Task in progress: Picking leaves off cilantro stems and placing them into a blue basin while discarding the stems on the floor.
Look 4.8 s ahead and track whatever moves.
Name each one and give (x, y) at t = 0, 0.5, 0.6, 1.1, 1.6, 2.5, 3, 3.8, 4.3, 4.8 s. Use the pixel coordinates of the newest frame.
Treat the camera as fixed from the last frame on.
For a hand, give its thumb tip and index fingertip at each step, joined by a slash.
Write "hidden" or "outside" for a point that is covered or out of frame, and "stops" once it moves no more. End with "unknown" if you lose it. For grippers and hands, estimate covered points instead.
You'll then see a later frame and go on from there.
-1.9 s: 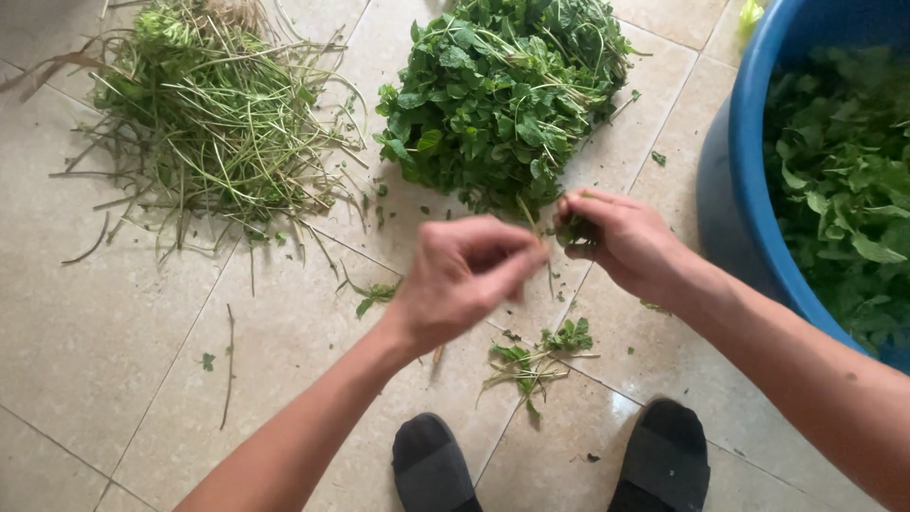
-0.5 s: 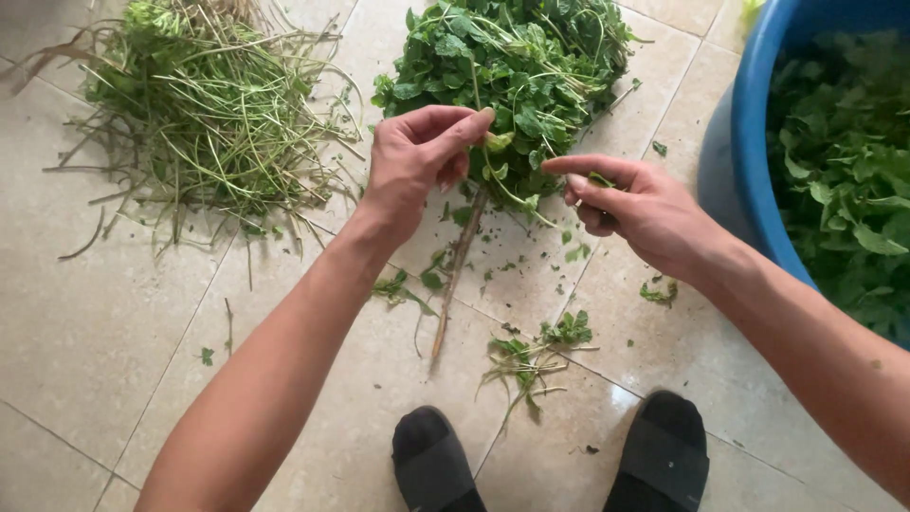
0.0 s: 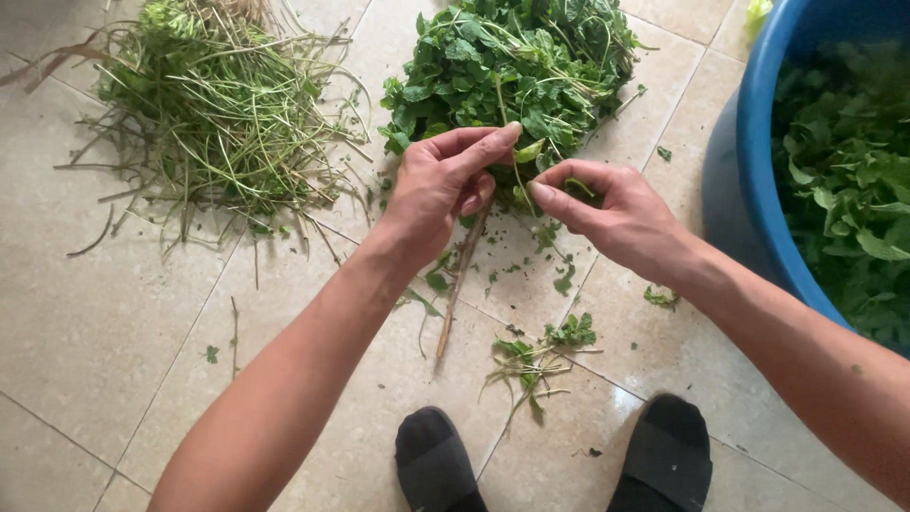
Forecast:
handful of picked green leaves: (579, 188) (589, 179) (588, 178) (582, 192) (576, 184) (610, 196) (600, 202) (576, 213) (581, 208) (613, 189)
herb sprig with yellowish leaf: (513, 151) (535, 161) (534, 161) (508, 145) (517, 168) (561, 424) stops
thin green herb sprig: hidden hidden hidden hidden hidden hidden (546, 205) (507, 201) (549, 250) (609, 304)
left hand: (505, 135)/(506, 131) (530, 167)/(526, 146) (529, 166)/(524, 143) (500, 148)/(496, 133) (524, 180)/(527, 167) (521, 186)/(523, 185) (531, 209)/(531, 199) (534, 205)/(535, 198) (550, 254)/(548, 262) (491, 208)/(500, 204)
right hand: (538, 198)/(527, 196) (546, 182)/(536, 187) (547, 179)/(536, 188) (554, 199)/(529, 209) (562, 188)/(549, 201) (584, 182)/(573, 196) (566, 204)/(549, 197) (552, 219)/(538, 233) (568, 211)/(561, 223) (596, 178)/(585, 191)

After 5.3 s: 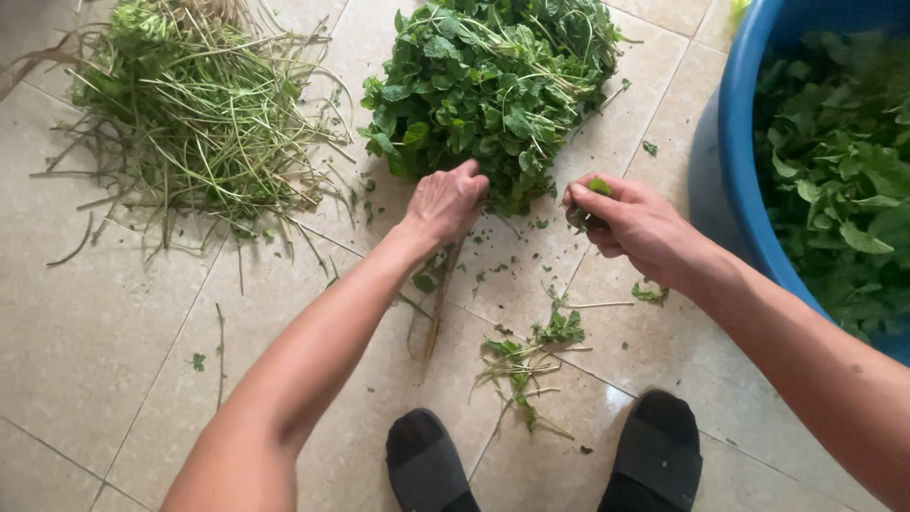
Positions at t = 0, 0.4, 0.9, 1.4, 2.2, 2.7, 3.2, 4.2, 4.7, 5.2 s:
handful of picked green leaves: (591, 201) (594, 190) (574, 190) (594, 184) (557, 206) (557, 200) (565, 202) (563, 193) (592, 219) (605, 211)
thin green herb sprig: hidden (494, 192) (519, 212) (481, 196) (504, 188) (506, 186) (510, 198) (491, 173) hidden hidden
left hand: (470, 197)/(475, 194) (496, 193)/(497, 179) (528, 217)/(527, 204) (490, 202)/(484, 191) (502, 165)/(495, 161) (501, 161)/(491, 159) (508, 170)/(504, 164) (487, 161)/(485, 156) (493, 249)/(492, 240) (460, 206)/(464, 208)
right hand: (574, 188)/(565, 203) (561, 187)/(552, 198) (518, 187)/(510, 168) (556, 181)/(560, 213) (520, 216)/(510, 225) (529, 188)/(516, 212) (522, 214)/(514, 227) (541, 199)/(531, 206) (583, 172)/(576, 189) (578, 182)/(574, 196)

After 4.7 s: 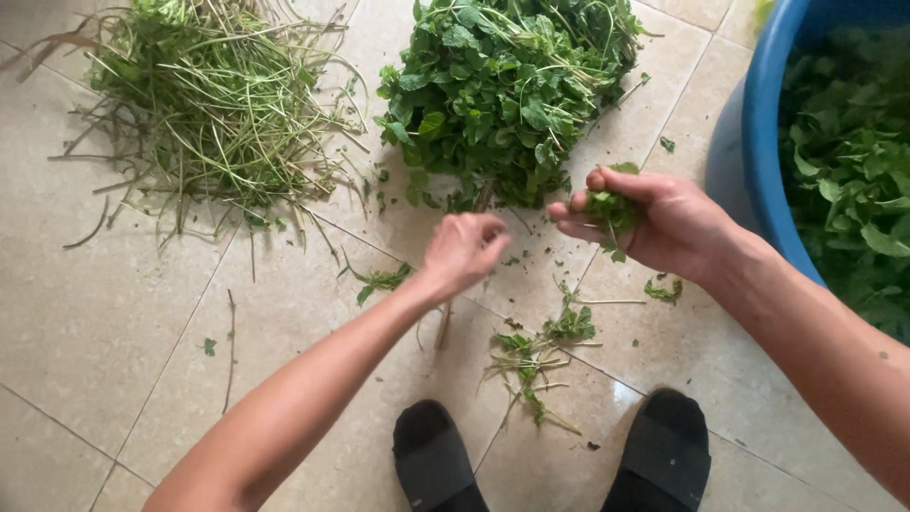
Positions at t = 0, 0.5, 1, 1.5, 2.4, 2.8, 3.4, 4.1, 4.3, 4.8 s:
handful of picked green leaves: (610, 210) (623, 203) (615, 181) (593, 203) (578, 196) (589, 175) (585, 189) (589, 192) (592, 185) (628, 183)
thin green herb sprig: hidden hidden (519, 219) (532, 217) (530, 189) (532, 178) (532, 165) (512, 143) (495, 137) (560, 279)
left hand: (506, 239)/(504, 231) (472, 196)/(476, 199) (520, 221)/(523, 209) (531, 222)/(531, 211) (533, 162)/(523, 156) (530, 144)/(520, 141) (536, 158)/(524, 151) (506, 123)/(499, 124) (485, 115)/(479, 119) (558, 268)/(564, 257)
right hand: (603, 163)/(595, 180) (597, 173)/(592, 187) (582, 173)/(567, 180) (551, 211)/(557, 215) (541, 205)/(541, 228) (559, 185)/(548, 196) (535, 193)/(532, 190) (544, 195)/(530, 211) (565, 181)/(547, 204) (614, 145)/(602, 162)

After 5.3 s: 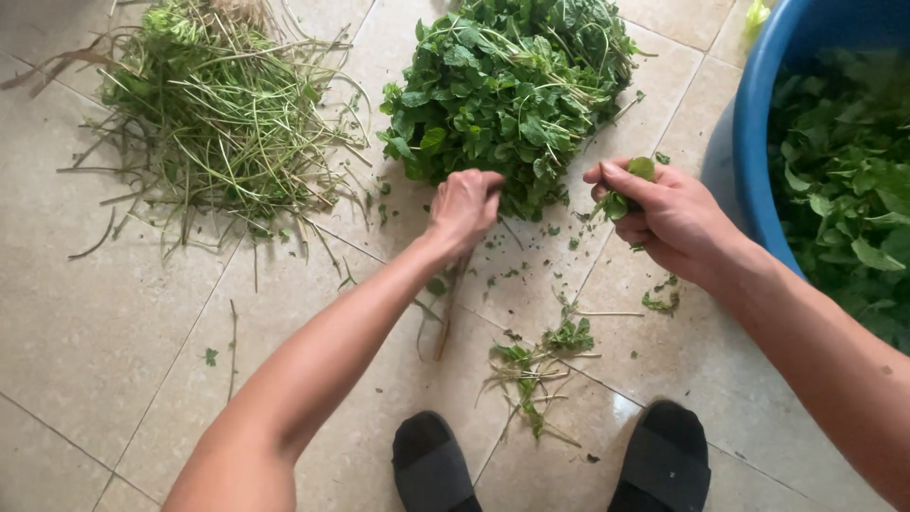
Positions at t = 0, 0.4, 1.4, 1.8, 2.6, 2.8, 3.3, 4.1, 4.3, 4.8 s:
handful of picked green leaves: (626, 188) (622, 193) (619, 163) (607, 184) (590, 193) (586, 187) (593, 191) (593, 209) (597, 201) (642, 178)
thin green herb sprig: (570, 336) (581, 368) stops
thin green herb sprig: hidden hidden (533, 211) (536, 208) (532, 186) (534, 177) (534, 177) (499, 148) (512, 157) hidden
left hand: (496, 193)/(507, 190) (500, 180)/(507, 181) (541, 200)/(542, 186) (536, 201)/(536, 190) (529, 178)/(523, 162) (531, 179)/(524, 159) (529, 182)/(524, 160) (488, 138)/(479, 124) (518, 160)/(508, 142) (536, 277)/(535, 268)
right hand: (605, 164)/(592, 176) (601, 169)/(589, 181) (556, 161)/(547, 142) (558, 187)/(557, 199) (544, 205)/(538, 214) (557, 186)/(548, 201) (542, 198)/(538, 209) (556, 200)/(546, 209) (571, 190)/(566, 205) (629, 147)/(619, 165)

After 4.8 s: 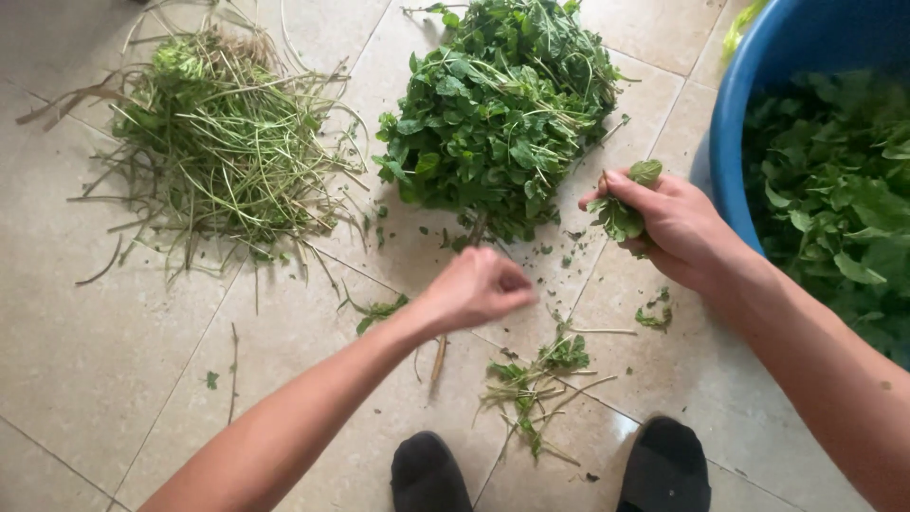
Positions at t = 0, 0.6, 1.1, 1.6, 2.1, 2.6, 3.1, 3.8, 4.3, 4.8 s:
handful of picked green leaves: (624, 203) (635, 211) (641, 168) (577, 177) (551, 214) (573, 203) hidden hidden hidden hidden
short leafy herb sprig: hidden hidden (523, 134) (512, 210) (490, 187) (528, 197) hidden hidden hidden hidden
long thick leafy herb sprig: hidden hidden hidden hidden hidden hidden hidden hidden (546, 158) (441, 38)
left hand: (528, 299)/(527, 291) (539, 108)/(548, 110) (518, 140)/(526, 129) (509, 212)/(513, 207) (488, 164)/(480, 159) (511, 199)/(509, 184) (525, 416)/(524, 398) (524, 147)/(535, 143) (514, 149)/(517, 153) outside
right hand: (610, 173)/(602, 191) (603, 187)/(596, 199) (608, 150)/(578, 157) (539, 189)/(545, 192) (517, 231)/(505, 237) (551, 207)/(540, 221) (816, 153)/(807, 122) (600, 187)/(596, 186) (584, 198)/(575, 193) (789, 141)/(803, 106)

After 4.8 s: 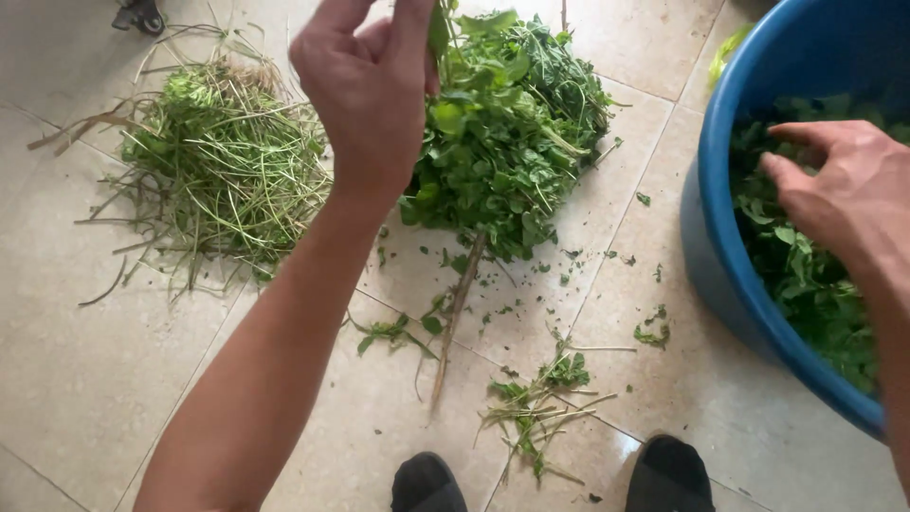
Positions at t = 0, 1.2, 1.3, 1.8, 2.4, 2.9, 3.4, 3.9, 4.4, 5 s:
long thick leafy herb sprig: (452, 71) (485, 176) (470, 178) (501, 201) (513, 201) (504, 213) (506, 221) (511, 219) (496, 189) (510, 193)
small pinch of green leaves: hidden hidden hidden hidden hidden hidden (513, 162) (623, 134) hidden hidden
left hand: outside (453, 127)/(431, 98) (434, 121)/(427, 108) (484, 158)/(478, 149) (489, 155)/(477, 136) (495, 148)/(483, 143) (499, 154)/(484, 153) (488, 149)/(478, 147) (477, 120)/(463, 123) (499, 154)/(501, 142)
right hand: (776, 162)/(787, 131) (577, 133)/(577, 137) (583, 124)/(580, 126) (500, 192)/(495, 147) (520, 183)/(521, 186) (530, 154)/(504, 173) (508, 201)/(508, 208) (626, 154)/(603, 150) (585, 199)/(570, 181) (531, 212)/(533, 220)

